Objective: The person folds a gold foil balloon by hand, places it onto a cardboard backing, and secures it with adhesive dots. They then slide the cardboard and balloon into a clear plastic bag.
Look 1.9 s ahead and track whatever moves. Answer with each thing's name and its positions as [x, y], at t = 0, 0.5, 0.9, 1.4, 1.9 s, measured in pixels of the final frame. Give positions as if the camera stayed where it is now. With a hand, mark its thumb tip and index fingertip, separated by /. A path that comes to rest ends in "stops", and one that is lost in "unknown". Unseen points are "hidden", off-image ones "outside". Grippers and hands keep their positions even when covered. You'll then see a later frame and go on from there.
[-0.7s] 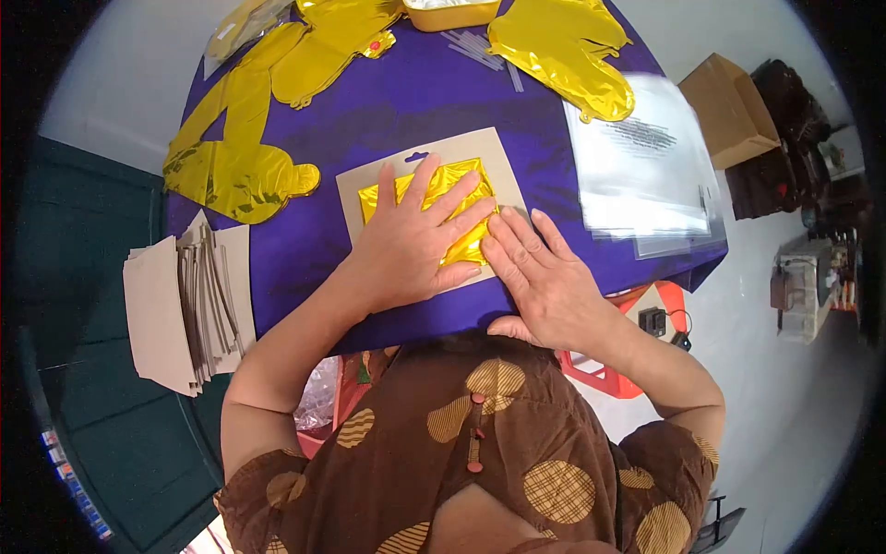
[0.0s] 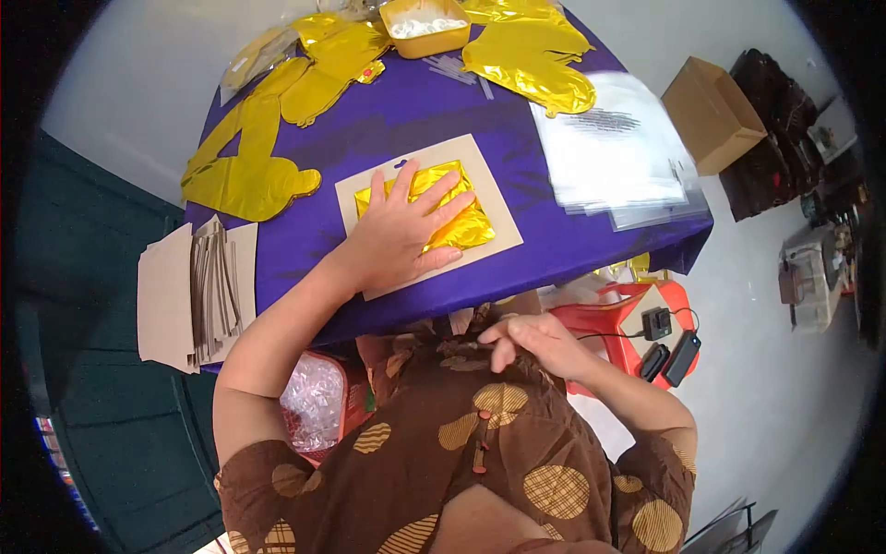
cardboard backing with folded gold foil balloon: [426, 213] [463, 279] [469, 284] [491, 301] [667, 247]
left hand: [449, 253]/[468, 196] [501, 327]/[513, 263] unknown
right hand: [508, 326]/[483, 344] [527, 289]/[489, 281] [507, 307]/[485, 286] [515, 317]/[507, 285] [693, 283]/[678, 254]

